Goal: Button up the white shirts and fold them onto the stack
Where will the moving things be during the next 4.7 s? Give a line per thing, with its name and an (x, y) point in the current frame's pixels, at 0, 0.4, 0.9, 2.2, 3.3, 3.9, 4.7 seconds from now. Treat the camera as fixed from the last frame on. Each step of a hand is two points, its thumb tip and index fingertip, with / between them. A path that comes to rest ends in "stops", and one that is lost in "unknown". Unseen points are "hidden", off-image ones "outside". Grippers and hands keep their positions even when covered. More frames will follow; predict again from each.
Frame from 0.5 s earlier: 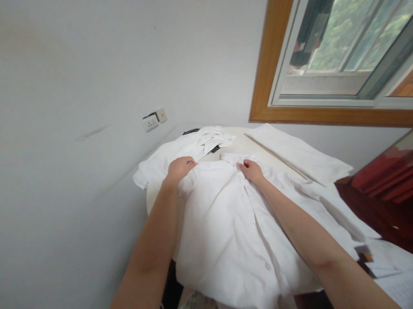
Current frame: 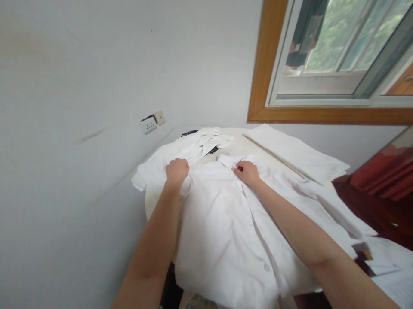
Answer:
left hand: (189, 167)/(188, 167) (228, 176)/(230, 166) (233, 182)/(230, 169) (227, 209)/(236, 195) (244, 266)/(257, 233) (239, 240)/(248, 219) (221, 196)/(220, 182)
right hand: (234, 169)/(238, 171) (244, 160)/(245, 166) (255, 161)/(255, 160) (243, 184)/(236, 177) stops

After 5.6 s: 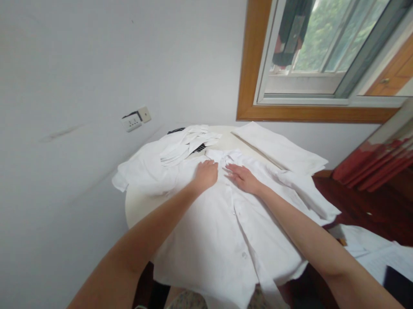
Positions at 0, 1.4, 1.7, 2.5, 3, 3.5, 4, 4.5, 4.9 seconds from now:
left hand: (215, 169)/(215, 163) (229, 187)/(233, 176) stops
right hand: (230, 177)/(225, 169) (257, 170)/(260, 164) (263, 166)/(266, 169) (267, 154)/(266, 159) (261, 153)/(259, 159) (258, 159)/(261, 158) (261, 149)/(259, 150) (247, 164)/(247, 158) (245, 162)/(243, 159)

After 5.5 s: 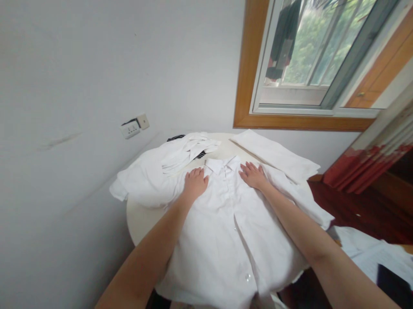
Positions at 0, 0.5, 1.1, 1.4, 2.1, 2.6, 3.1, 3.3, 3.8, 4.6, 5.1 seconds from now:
left hand: (206, 176)/(204, 169) (208, 176)/(201, 167) (212, 175)/(207, 167) (207, 174)/(202, 166) (210, 179)/(204, 170) (220, 191)/(222, 182) (221, 200)/(222, 188) (221, 195)/(223, 186) (219, 171)/(223, 168) (220, 174)/(223, 171) (223, 174)/(223, 173)
right hand: (241, 172)/(242, 166) (241, 172)/(249, 164) (237, 172)/(238, 166) (241, 170)/(245, 163) (244, 173)/(249, 166) (239, 183)/(240, 175) (237, 195)/(236, 184) (237, 189)/(236, 182) (230, 172)/(227, 169) (231, 173)/(228, 171) (231, 172)/(229, 171)

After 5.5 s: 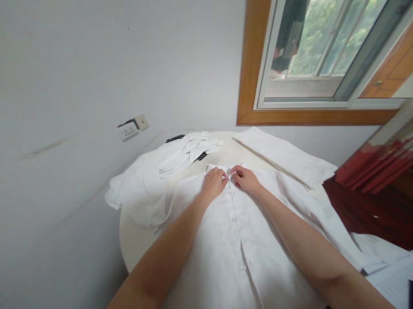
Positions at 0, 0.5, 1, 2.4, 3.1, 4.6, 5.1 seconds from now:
right hand: (235, 176)/(231, 175) (234, 176)/(236, 172) (234, 177)/(237, 178) (229, 176)/(228, 176) (228, 178)/(225, 176) stops

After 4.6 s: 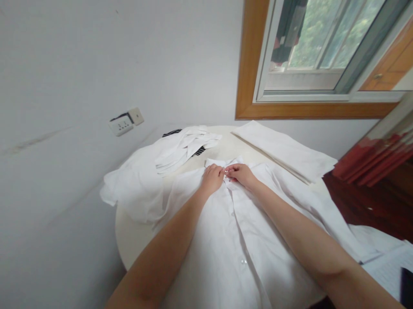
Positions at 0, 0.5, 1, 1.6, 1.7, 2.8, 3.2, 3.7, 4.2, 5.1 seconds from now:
white long-sleeved button-up shirt: (239, 233) (239, 233) (239, 234) (239, 234) (239, 234) (239, 233) (238, 225) stops
left hand: (222, 170)/(223, 175) (221, 169)/(223, 174) (222, 170)/(222, 177) (222, 172)/(222, 173) (221, 172)/(223, 172) (218, 169)/(218, 169) (217, 164)/(218, 164) (213, 160)/(218, 158) (221, 175)/(222, 172) (224, 174)/(223, 173)
right hand: (226, 174)/(225, 172) (224, 173)/(226, 171) (226, 174)/(227, 172) (226, 174)/(226, 174) (226, 174)/(225, 174) (238, 170)/(238, 170) (235, 164)/(236, 163) (234, 158)/(235, 159) (230, 173)/(229, 175) (229, 174)/(230, 176)

